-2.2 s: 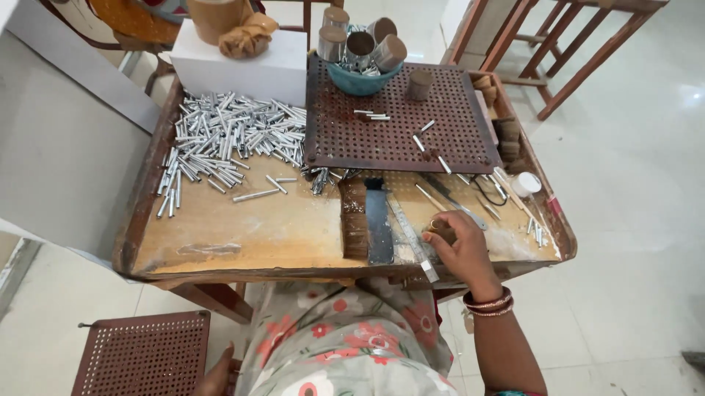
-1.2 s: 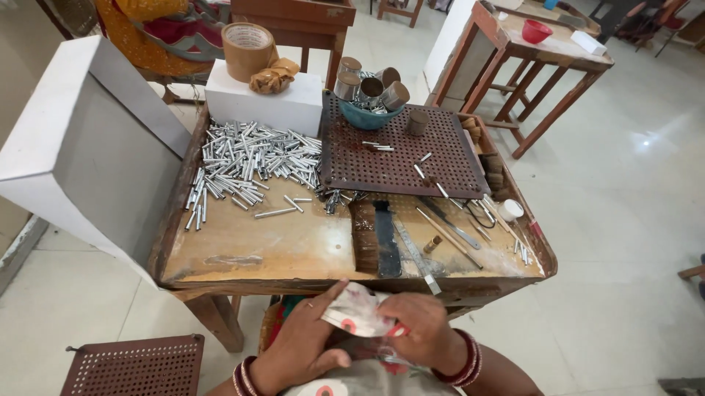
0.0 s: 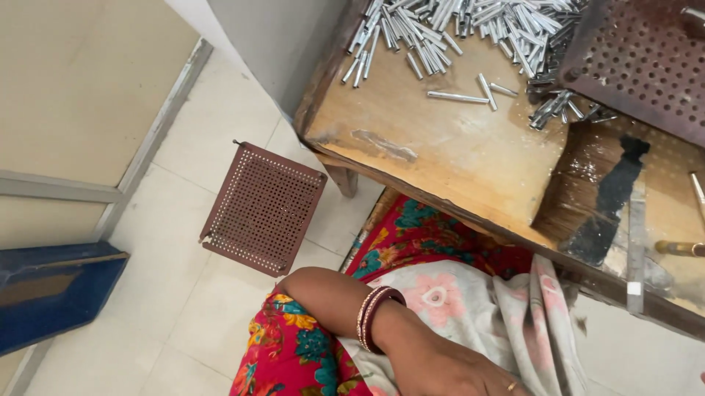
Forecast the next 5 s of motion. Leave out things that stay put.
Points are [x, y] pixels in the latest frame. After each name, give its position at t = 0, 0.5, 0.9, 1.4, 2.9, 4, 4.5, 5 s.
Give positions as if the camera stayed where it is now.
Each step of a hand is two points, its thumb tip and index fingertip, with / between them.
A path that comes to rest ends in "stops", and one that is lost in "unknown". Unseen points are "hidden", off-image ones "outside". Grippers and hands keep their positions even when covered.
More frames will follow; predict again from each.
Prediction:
tuft of brown bristles: hidden hidden hidden hidden [694, 303] [560, 181] [665, 274] outside

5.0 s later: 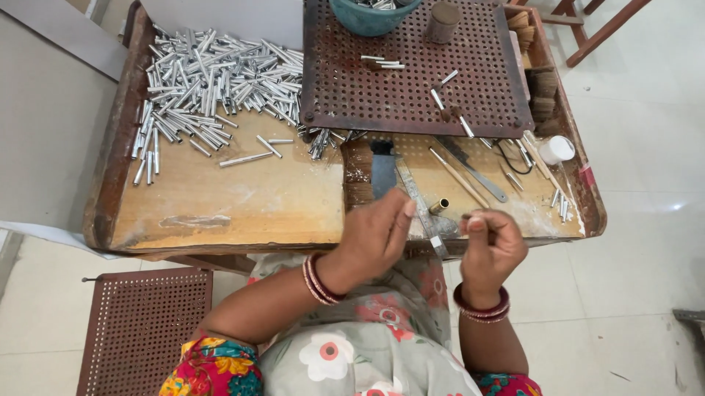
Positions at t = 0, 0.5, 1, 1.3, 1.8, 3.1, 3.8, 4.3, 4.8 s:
small brass tube: [438, 206] [438, 206] [438, 206] [451, 209] [457, 207] [451, 206] stops
silver metal ferrule: [269, 146] [269, 146] [269, 146] [269, 146] [269, 146] [269, 146] [269, 146] [269, 146] [314, 177]
tuft of brown bristles: [466, 219] [452, 209] [448, 200] [453, 205] [459, 205] [458, 202] [451, 231] [439, 246] [454, 238]
left hand: [413, 208]/[408, 207] [438, 216]/[459, 172] [423, 209]/[425, 147] [347, 201]/[337, 212] [336, 197]/[323, 186] [353, 200]/[342, 187] [444, 233]/[439, 236] [436, 240]/[430, 245] [274, 142]/[276, 132]
right hand: [473, 223]/[472, 220] [457, 208]/[454, 205] [438, 226]/[477, 182] [441, 211]/[453, 203] [442, 213]/[458, 210] [455, 196]/[460, 196] [474, 235]/[467, 230] [444, 234]/[447, 236] [467, 233]/[469, 229]

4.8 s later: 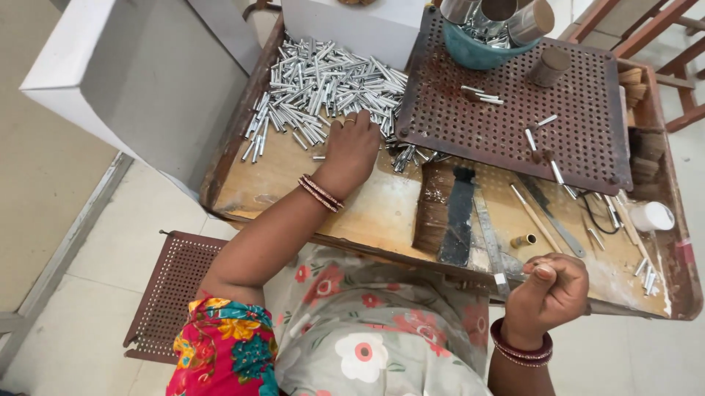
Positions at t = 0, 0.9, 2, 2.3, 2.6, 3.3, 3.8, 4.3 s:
thin wooden stick: [540, 224] [540, 224] [540, 224] [540, 224] [540, 224] [546, 216] [499, 272] [515, 268]
silver metal ferrule: [410, 181] [499, 266] [494, 272] [492, 267] [494, 270] [462, 238] [457, 221] [461, 232]
tuft of brown bristles: [527, 272] [506, 276] [501, 280] [504, 277] [503, 275] hidden hidden [449, 223]
left hand: [366, 144]/[370, 135] [479, 271]/[486, 260] [478, 275]/[482, 267] [478, 272]/[479, 262] [482, 277]/[482, 267] [462, 251]/[465, 244] [450, 223]/[454, 219] [459, 235]/[456, 232]
right hand: [544, 269]/[543, 267] [525, 278]/[514, 273] [492, 278]/[506, 271] [508, 286]/[517, 274] [486, 326]/[505, 259] [556, 236]/[567, 230] [519, 293]/[531, 291] [536, 280]/[541, 274]

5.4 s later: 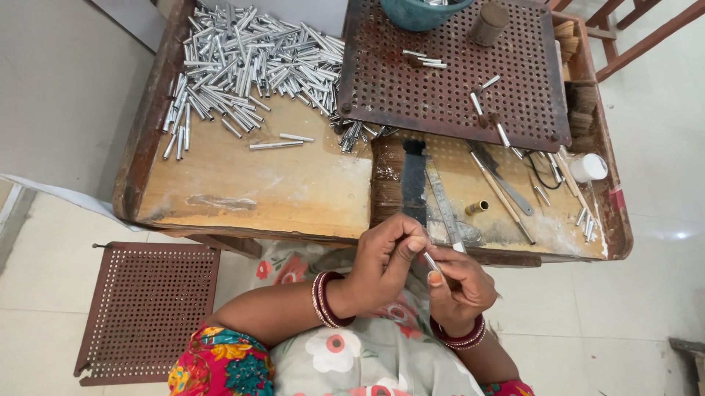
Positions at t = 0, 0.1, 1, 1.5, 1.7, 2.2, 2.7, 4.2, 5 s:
silver metal ferrule: [431, 262] [431, 261] [466, 275] [477, 281] [477, 280] [463, 265] [486, 78] stops
tuft of brown bristles: hidden hidden [465, 265] [472, 262] [471, 262] [470, 172] [470, 69] stops
tuft of brown bristles: hidden hidden hidden hidden hidden hidden hidden [392, 221] [430, 247]
left hand: [420, 238]/[419, 244] [420, 237]/[419, 243] [448, 276]/[451, 262] [431, 285]/[439, 275] [438, 287]/[440, 272] [459, 266]/[455, 273] [387, 242]/[378, 178] [377, 232]/[376, 223] [426, 249]/[419, 251]
right hand: [432, 273]/[439, 263] [432, 274]/[435, 264] [462, 276]/[474, 271] [481, 282]/[482, 275] [481, 282]/[480, 274] [442, 290]/[449, 286] [482, 127]/[500, 110] [409, 216]/[413, 214] [429, 248]/[435, 243]

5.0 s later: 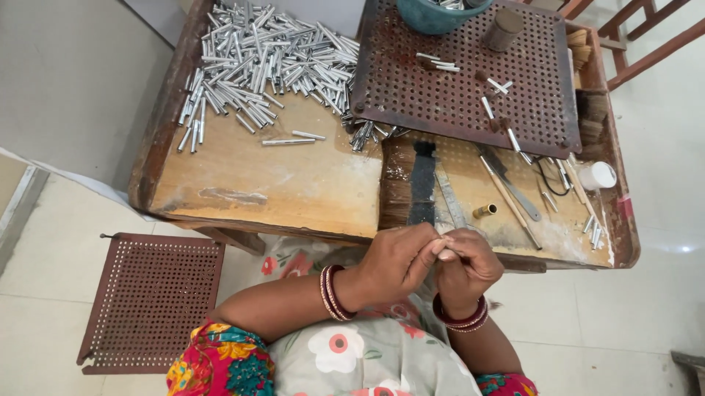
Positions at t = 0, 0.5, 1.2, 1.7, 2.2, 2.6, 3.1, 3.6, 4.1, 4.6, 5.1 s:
small brass tube: [485, 210] [485, 210] [493, 206] [499, 203] [500, 209] [504, 205] [508, 204] [499, 204] stops
tuft of brown bristles: [445, 244] [500, 202] [498, 201] [497, 201] [500, 201] [502, 201] [502, 202] [499, 202] [500, 211] [491, 234] [496, 235]
left hand: [443, 246]/[435, 248] [489, 216]/[509, 163] [483, 204]/[518, 147] [410, 185]/[403, 176] [373, 166]/[370, 165] [380, 174]/[367, 164] [376, 174]/[369, 166] [374, 175]/[367, 165] [436, 212]/[430, 187] [484, 235]/[478, 240] [470, 239]/[462, 243]
right hand: [443, 246]/[449, 241] [511, 197]/[509, 197] [463, 242]/[500, 191] [484, 205]/[495, 200] [485, 210]/[501, 204] [484, 209]/[496, 203] [484, 207]/[500, 206] [496, 200]/[506, 192] [523, 212]/[516, 211] [506, 243]/[496, 238] [476, 237]/[479, 238]

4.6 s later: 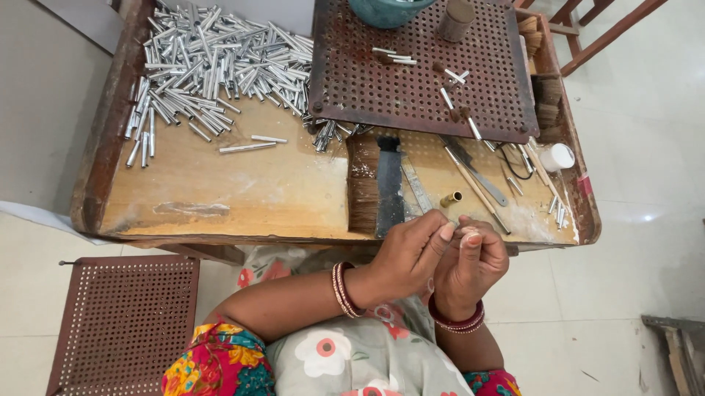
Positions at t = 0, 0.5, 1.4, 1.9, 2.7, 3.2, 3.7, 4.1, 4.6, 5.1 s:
silver metal ferrule: hidden hidden hidden [422, 236] [422, 250] [417, 245] [414, 247] [416, 249] [438, 208] [362, 178]
tuft of brown bristles: [457, 229] [463, 229] [473, 231] [437, 238] [432, 252] [435, 247] [426, 248] [427, 250] hidden hidden
left hand: [449, 232]/[445, 237] [436, 237]/[430, 241] [289, 83]/[280, 77] [411, 241]/[416, 229] [414, 251]/[418, 240] [406, 247]/[410, 240] [412, 252]/[410, 239] [411, 254]/[413, 243] [345, 173]/[346, 162] [367, 188]/[366, 184]
right hand: [473, 237]/[463, 233] [444, 234]/[448, 234] [487, 230]/[487, 226] [457, 240]/[447, 234] [432, 249]/[439, 241] [447, 273]/[450, 225] [433, 305]/[433, 230] [431, 290]/[431, 234] [449, 220]/[449, 211] [497, 192]/[506, 190]

